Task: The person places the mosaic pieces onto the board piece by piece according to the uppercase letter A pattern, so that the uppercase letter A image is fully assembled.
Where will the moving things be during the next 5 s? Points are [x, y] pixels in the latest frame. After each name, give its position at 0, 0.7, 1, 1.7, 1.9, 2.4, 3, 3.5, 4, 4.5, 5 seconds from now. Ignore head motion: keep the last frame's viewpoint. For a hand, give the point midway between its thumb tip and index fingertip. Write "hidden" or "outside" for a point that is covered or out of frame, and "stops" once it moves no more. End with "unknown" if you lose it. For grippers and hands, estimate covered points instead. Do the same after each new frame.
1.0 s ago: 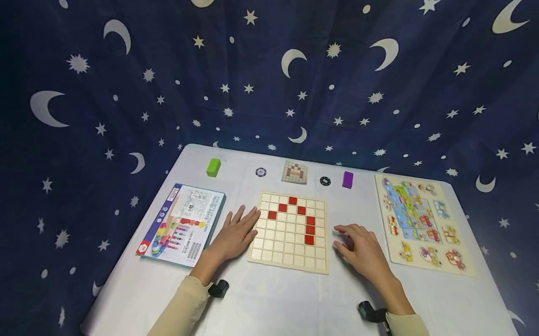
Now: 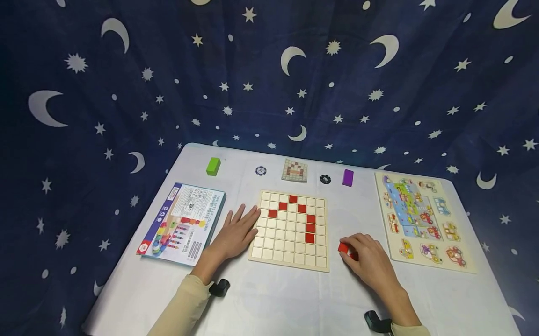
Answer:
red square mosaic tile: [344, 248] [337, 243] [321, 233] [282, 223] [275, 223] stops
right hand: [344, 249] [337, 245] [321, 236] [282, 224] [274, 224] [272, 222] [272, 223] [279, 226] [310, 237] [348, 253] [358, 263]

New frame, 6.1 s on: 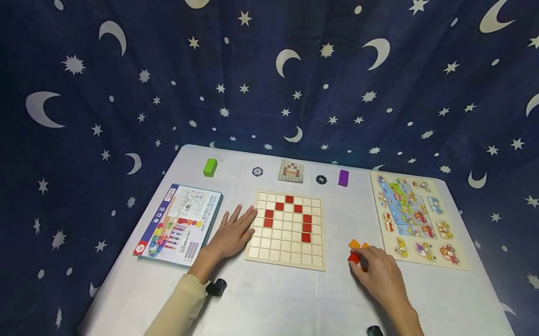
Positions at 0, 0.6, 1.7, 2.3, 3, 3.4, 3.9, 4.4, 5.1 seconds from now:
red square mosaic tile: [355, 259] [310, 239] [267, 232] stops
orange square mosaic tile: [355, 245] [355, 245] [355, 245] [355, 245] [355, 245] [355, 245] [354, 247] [350, 244] [315, 227]
right hand: [355, 259] [309, 242] [266, 233] [272, 233] [333, 242] [356, 247] [356, 249] [353, 247] [318, 228]

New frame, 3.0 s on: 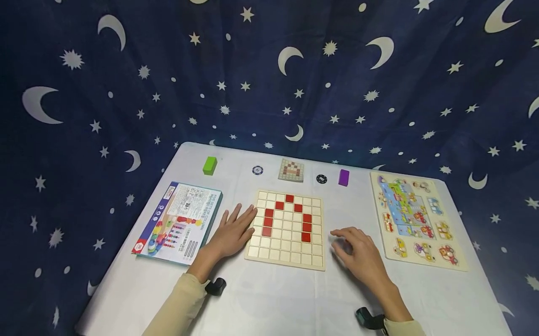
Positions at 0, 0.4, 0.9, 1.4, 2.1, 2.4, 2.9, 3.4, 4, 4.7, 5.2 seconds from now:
orange square mosaic tile: [355, 245] [355, 245] [354, 247] [350, 244] [315, 226] [298, 222] [278, 222] stops
right hand: [334, 242] [356, 247] [356, 249] [353, 247] [319, 228] [300, 224] [280, 224] [279, 225] [295, 228] [355, 243] [367, 252]

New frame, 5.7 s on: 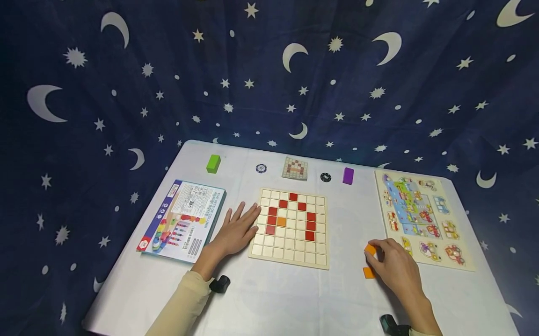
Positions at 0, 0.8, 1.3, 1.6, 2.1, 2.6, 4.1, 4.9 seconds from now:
orange square mosaic tile: [371, 249] [334, 229] [301, 222] [293, 223] stops
right hand: [372, 252] [334, 230] [300, 224] [292, 225] [291, 224] [300, 227] [366, 275] [360, 271]

